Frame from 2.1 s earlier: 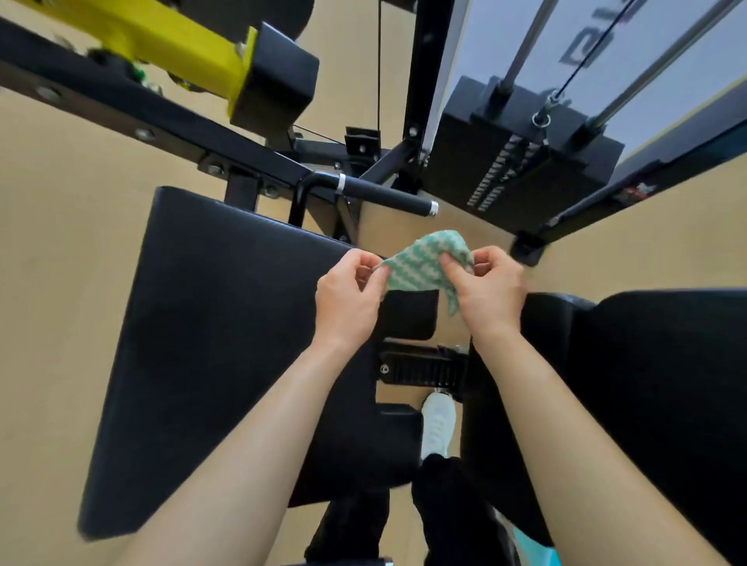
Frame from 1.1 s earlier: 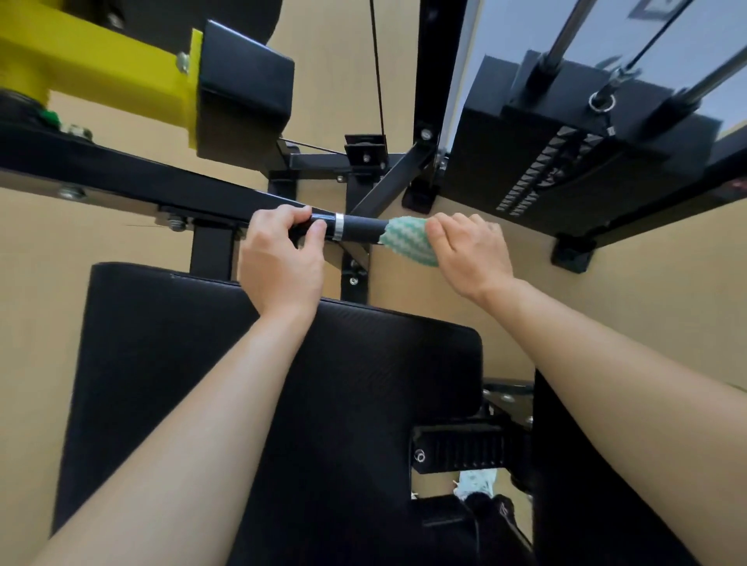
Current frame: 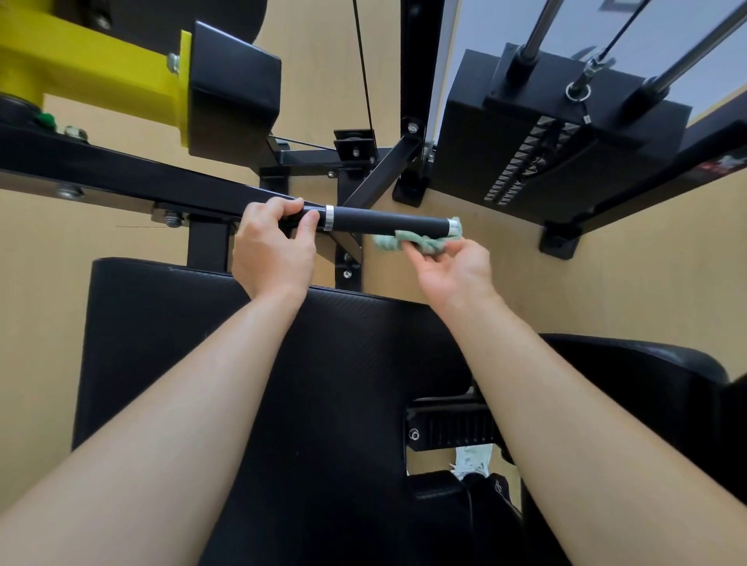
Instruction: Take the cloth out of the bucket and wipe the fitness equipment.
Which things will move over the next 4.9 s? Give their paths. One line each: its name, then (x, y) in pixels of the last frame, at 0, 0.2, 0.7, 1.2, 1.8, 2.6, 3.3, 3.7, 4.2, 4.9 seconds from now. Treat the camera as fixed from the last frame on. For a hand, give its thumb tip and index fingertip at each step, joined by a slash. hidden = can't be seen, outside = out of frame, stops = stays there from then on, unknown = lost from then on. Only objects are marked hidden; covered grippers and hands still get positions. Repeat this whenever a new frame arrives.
green and white striped cloth: (418, 243) (387, 238) (417, 239) (331, 228) (459, 300) outside hidden hidden hidden hidden
left hand: (308, 210)/(296, 201) (310, 210)/(298, 202) (310, 209)/(296, 201) (311, 207)/(301, 202) (356, 278)/(350, 257) outside unknown
right hand: (439, 248)/(439, 237) (393, 241)/(397, 229) (437, 226)/(429, 231) (346, 215)/(329, 222) (484, 315)/(469, 281) outside unknown

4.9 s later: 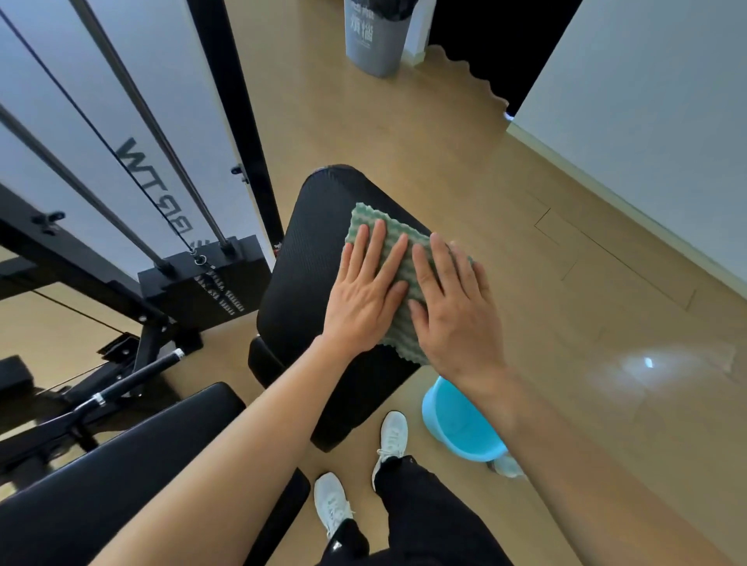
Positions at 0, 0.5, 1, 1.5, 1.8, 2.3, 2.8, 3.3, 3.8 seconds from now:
green and white striped cloth: (403, 274) (360, 217) (323, 221) (290, 297) (279, 331) (300, 315) (381, 267) (363, 318) (321, 389)
left hand: (400, 278)/(395, 234) (347, 181)/(350, 170) (298, 201)/(299, 212) (273, 292)/(270, 286) (266, 336)/(253, 322) (305, 324)/(277, 305) (396, 285)/(375, 241) (371, 339)/(351, 299) (346, 404)/(302, 384)
right hand: (415, 297)/(425, 246) (340, 236)/(369, 166) (308, 228)/(302, 158) (280, 308)/(261, 259) (273, 344)/(248, 306) (312, 339)/(289, 293) (404, 314)/(403, 261) (377, 354)/(381, 311) (344, 411)/(317, 377)

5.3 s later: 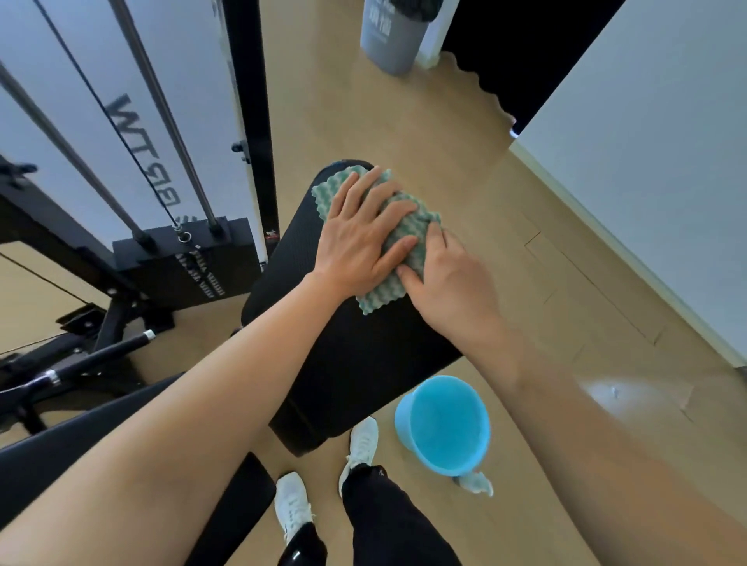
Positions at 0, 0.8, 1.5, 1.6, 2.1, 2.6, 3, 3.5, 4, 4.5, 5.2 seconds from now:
green and white striped cloth: (388, 228) (311, 248) (255, 334) (244, 338) (244, 360) (246, 365) (247, 377) (256, 386) (243, 367) (280, 426) (258, 398)
left hand: (412, 228)/(405, 203) (285, 224)/(294, 239) (230, 324)/(236, 329) (216, 330)/(219, 333) (235, 346)/(231, 334) (228, 358)/(227, 348) (254, 388)/(244, 386) (254, 387)/(242, 388) (241, 364)/(228, 369) (288, 439)/(270, 442) (256, 402)/(254, 393)
right hand: (397, 261)/(436, 213) (295, 246)/(312, 201) (242, 330)/(254, 302) (239, 337)/(247, 309) (240, 359)/(234, 335) (237, 370)/(231, 348) (253, 401)/(231, 381) (261, 413)/(235, 383) (247, 390)/(221, 354) (296, 450)/(267, 418) (266, 419)/(239, 391)

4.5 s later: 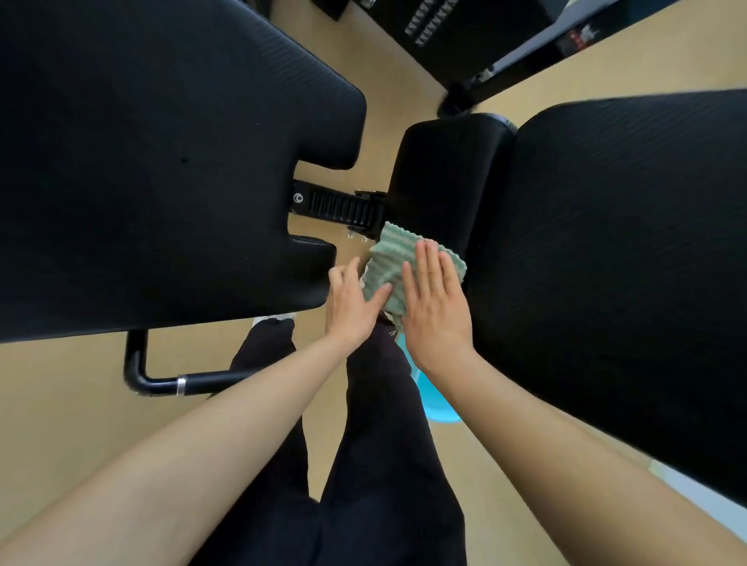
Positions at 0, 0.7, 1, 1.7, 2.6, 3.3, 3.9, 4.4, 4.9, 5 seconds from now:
green and white striped cloth: (399, 266) (404, 212) (385, 262) (395, 302) (460, 337) outside (625, 365) (479, 253) (498, 186) (480, 226)
left hand: (389, 282)/(362, 260) (397, 213)/(395, 198) (385, 281)/(389, 272) (391, 312)/(394, 288) (455, 350)/(465, 328) outside (577, 355)/(593, 353) (461, 259)/(467, 253) (472, 195)/(483, 184) (454, 238)/(464, 228)
right hand: (399, 309)/(409, 251) (394, 244)/(404, 186) (383, 303)/(391, 256) (397, 329)/(390, 322) (476, 368)/(456, 344) (730, 512)/outside (641, 439)/(666, 406) (473, 321)/(499, 271) (507, 267)/(516, 237) (494, 296)/(498, 278)

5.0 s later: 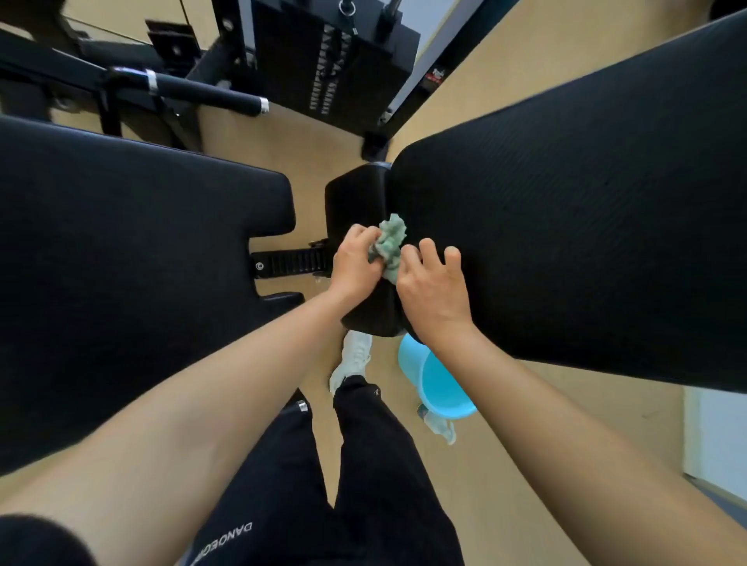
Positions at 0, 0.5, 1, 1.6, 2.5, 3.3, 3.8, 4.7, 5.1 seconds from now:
green and white striped cloth: (391, 243) (361, 233) (358, 198) (359, 169) (346, 195) (348, 226) (369, 311) (591, 319) (514, 335)
left hand: (379, 257)/(383, 248) (357, 239)/(351, 239) (363, 214)/(360, 204) (369, 170)/(357, 154) (369, 205)/(347, 181) (382, 242)/(360, 220) (381, 335)/(383, 333) (575, 319)/(588, 302) (496, 332)/(508, 322)
right hand: (417, 289)/(416, 276) (388, 228)/(386, 216) (383, 193)/(379, 184) (385, 202)/(404, 156) (385, 200)/(403, 164) (388, 199)/(405, 163) (393, 255)/(383, 229) (626, 357)/(618, 368) (552, 364)/(553, 365)

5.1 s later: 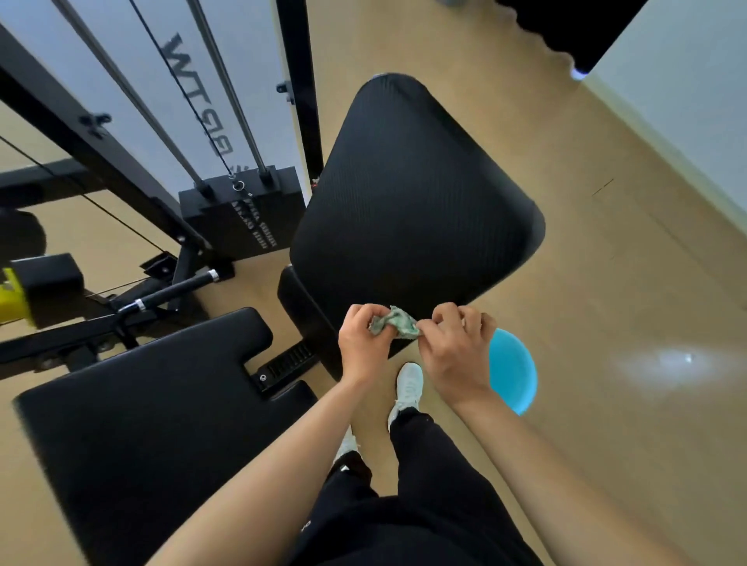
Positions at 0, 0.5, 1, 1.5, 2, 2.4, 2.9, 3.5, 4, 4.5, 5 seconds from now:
green and white striped cloth: (397, 323) (410, 300) (402, 288) (359, 341) (382, 243) (331, 306) (399, 333) (366, 431) (315, 542) (254, 550) (232, 491)
left hand: (392, 328)/(390, 317) (408, 302)/(407, 286) (401, 287)/(395, 278) (361, 339)/(356, 336) (381, 242)/(372, 229) (331, 307)/(330, 302) (397, 330)/(400, 327) (348, 438)/(373, 446) outside/(305, 530) (230, 546)/(238, 528) (224, 486)/(221, 475)
right hand: (433, 327)/(430, 327) (452, 295)/(480, 280) (447, 296)/(474, 280) (440, 301)/(458, 290) (423, 311)/(447, 296) (421, 316)/(447, 296) (423, 318)/(447, 297) (361, 437)/(353, 431) (301, 528)/(305, 526) (238, 503)/(230, 495) (225, 430)/(217, 429)

